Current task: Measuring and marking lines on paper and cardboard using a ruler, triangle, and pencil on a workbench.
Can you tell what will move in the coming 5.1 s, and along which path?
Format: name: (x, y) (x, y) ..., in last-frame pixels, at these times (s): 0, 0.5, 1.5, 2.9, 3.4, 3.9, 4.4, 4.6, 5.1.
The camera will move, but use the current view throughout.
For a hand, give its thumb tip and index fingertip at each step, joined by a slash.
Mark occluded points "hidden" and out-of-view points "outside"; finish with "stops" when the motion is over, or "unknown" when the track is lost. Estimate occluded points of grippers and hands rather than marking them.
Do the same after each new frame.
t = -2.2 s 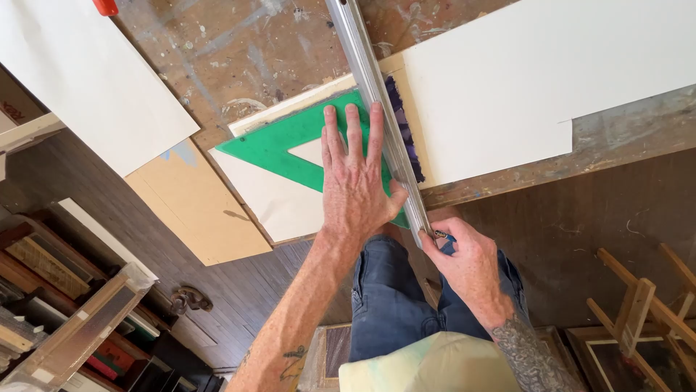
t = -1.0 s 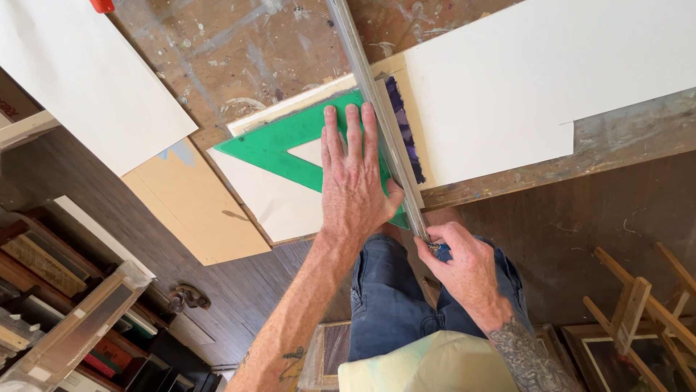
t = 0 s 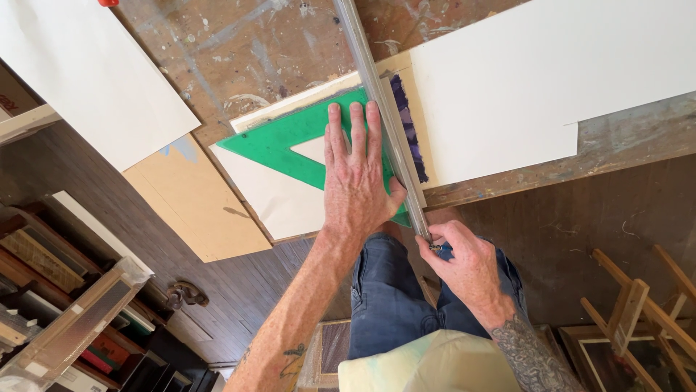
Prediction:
long metal ruler: (378, 101) (385, 103) (389, 102) (393, 101) (405, 90) (379, 97) (382, 95) (383, 95) (388, 95)
blue pencil: (442, 249) (446, 247) (450, 236) (448, 238) (453, 235) (463, 205) (419, 152) (417, 160) (426, 172)
left hand: (391, 187)/(373, 107) (391, 185)/(378, 107) (396, 187)/(383, 108) (367, 175)/(373, 110) (373, 154)/(368, 109) (371, 157)/(370, 109) (390, 185)/(375, 102) stops
right hand: (416, 240)/(428, 231) (424, 235)/(432, 210) (426, 231)/(430, 196) (426, 232)/(435, 189) (433, 228)/(440, 190) (434, 194)/(435, 173) (398, 159)/(392, 120) (397, 162)/(394, 119) (399, 170)/(404, 126)

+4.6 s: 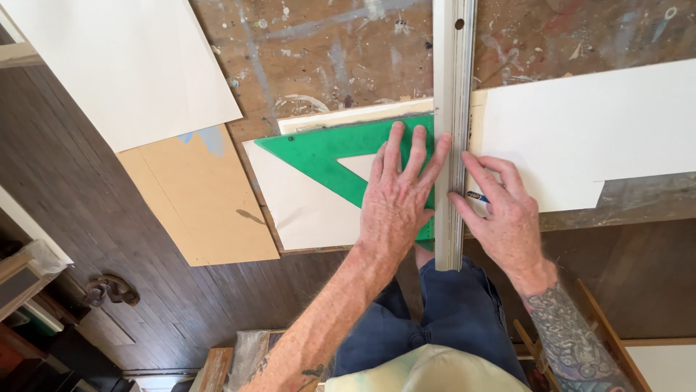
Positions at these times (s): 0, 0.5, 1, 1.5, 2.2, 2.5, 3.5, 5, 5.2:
long metal ruler: (451, 128) (453, 129) (452, 130) (452, 130) (454, 128) (451, 131) (453, 136) (436, 139) (436, 139)
blue pencil: (478, 197) (482, 209) (446, 198) (435, 199) (434, 200) (435, 199) (441, 191) (313, 136) (313, 137)
left hand: (430, 214)/(448, 137) (427, 217)/(449, 140) (424, 215)/(447, 139) (423, 209)/(448, 138) (396, 200)/(348, 136) (398, 198)/(346, 135) (427, 183)/(350, 129) (439, 182)/(369, 136) (438, 184)/(370, 138)
right hand: (453, 195)/(464, 155) (451, 203)/(467, 162) (436, 201)/(435, 165) (429, 204)/(423, 173) (423, 204)/(423, 166) (423, 205)/(422, 166) (429, 206)/(428, 166) (310, 140)/(305, 133) (309, 142)/(304, 135)

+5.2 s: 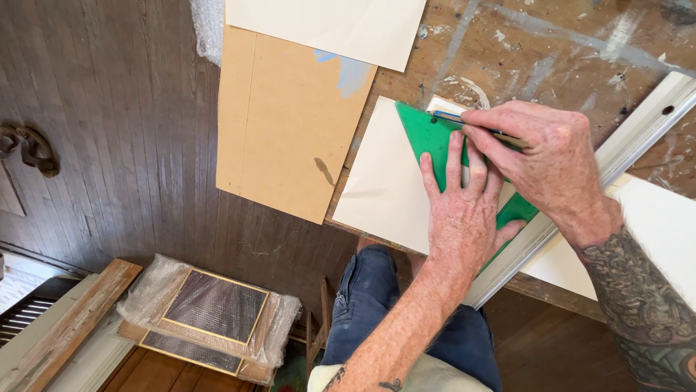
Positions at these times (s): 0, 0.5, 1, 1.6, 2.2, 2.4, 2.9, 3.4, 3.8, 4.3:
blue pencil: (476, 125) (482, 125) (480, 119) (460, 116) (478, 121) (492, 126) (540, 147) (578, 164) (626, 168) (567, 247)
left hand: (523, 223)/(495, 151) (522, 222)/(492, 147) (521, 222)/(491, 147) (524, 220)/(495, 147) (520, 220)/(489, 149) (520, 220)/(489, 144) (517, 220)/(487, 141) stops
right hand: (469, 128)/(467, 118) (488, 132)/(484, 119) (484, 125)/(483, 113) (461, 125)/(457, 111) (484, 134)/(479, 112) (498, 139)/(494, 119) (549, 161)/(548, 138) (593, 178)/(589, 156) (631, 182)/(637, 163) (521, 244)/(569, 220)

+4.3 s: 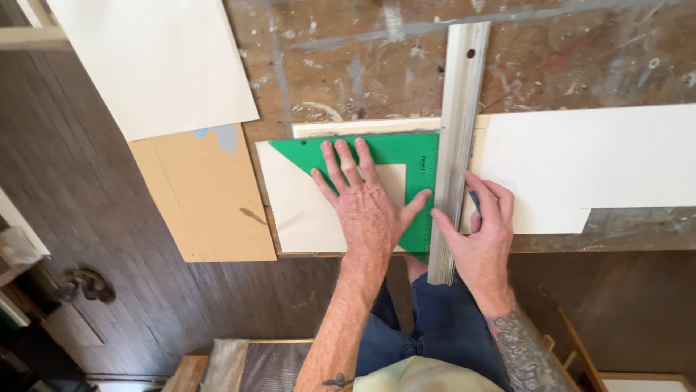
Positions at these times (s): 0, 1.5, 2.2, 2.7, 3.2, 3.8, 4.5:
blue pencil: (475, 199) (472, 201) (468, 208) (469, 208) (460, 208) (452, 227) (449, 228)
left hand: (432, 190)/(358, 138) (425, 193)/(373, 135) (425, 188)/(368, 140) (426, 190)/(371, 141) (423, 193)/(388, 140) (426, 194)/(398, 146) (424, 189)/(397, 147)
right hand: (439, 213)/(465, 175) (431, 209)/(465, 170) (431, 208)/(460, 174) (433, 207)/(462, 174) (433, 209)/(449, 181) (434, 208)/(447, 183) (430, 225)/(442, 185)

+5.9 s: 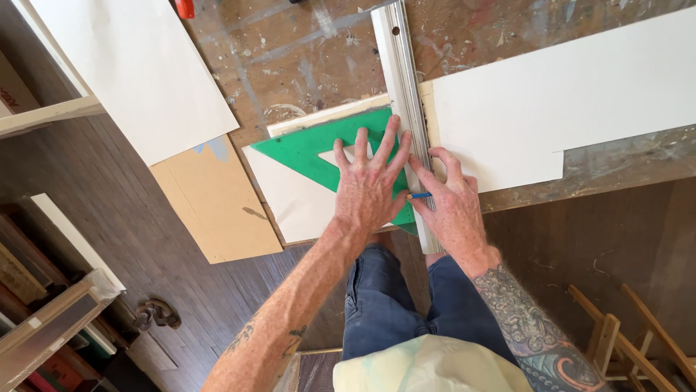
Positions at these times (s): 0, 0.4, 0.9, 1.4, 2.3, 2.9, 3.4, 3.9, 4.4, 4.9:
blue pencil: (422, 195) (427, 194) (429, 206) (427, 206) (423, 209) (419, 209) (463, 221) (454, 219) (452, 198) (445, 192)
left hand: (400, 195)/(409, 137) (411, 191)/(409, 136) (411, 192)/(408, 136) (411, 192)/(405, 136) (404, 188)/(395, 133) (413, 187)/(408, 134) (421, 190)/(419, 140) (426, 199)/(419, 140) (424, 199)/(418, 141) (406, 184)/(419, 143)
right hand: (412, 201)/(408, 159) (412, 199)/(415, 157) (400, 215)/(420, 181) (396, 213)/(414, 176) (397, 212)/(412, 178) (395, 209)/(411, 174) (438, 206)/(439, 182) (423, 216)/(436, 191) (425, 204)/(438, 180) (423, 200)/(431, 172)

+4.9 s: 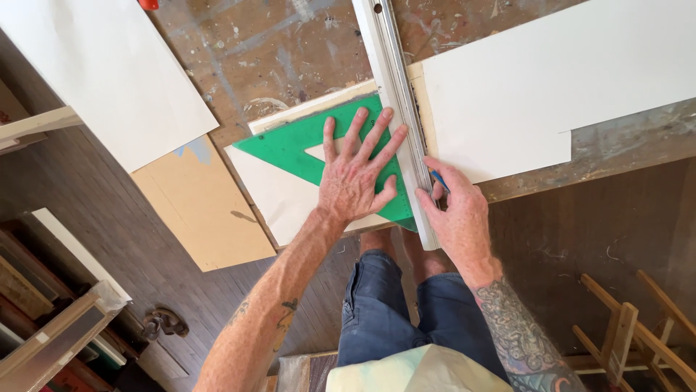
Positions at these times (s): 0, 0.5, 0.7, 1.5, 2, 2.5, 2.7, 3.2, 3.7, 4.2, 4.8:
blue pencil: (440, 181) (440, 181) (441, 180) (437, 106) stops
left hand: (399, 175)/(410, 130) (393, 192)/(413, 136) (392, 190)/(413, 138) (394, 190)/(413, 137) (399, 190)/(413, 133) (399, 190)/(413, 134) (399, 190)/(413, 135) (400, 191)/(415, 134) (414, 201)/(413, 134) stops
right hand: (418, 191)/(424, 160) (419, 193)/(426, 160) (421, 193)/(426, 161) (434, 112)/(436, 96) (427, 104)/(420, 88) (427, 105)/(413, 103) (430, 108)/(431, 132) (433, 112)/(435, 83) (429, 109)/(423, 83) stops

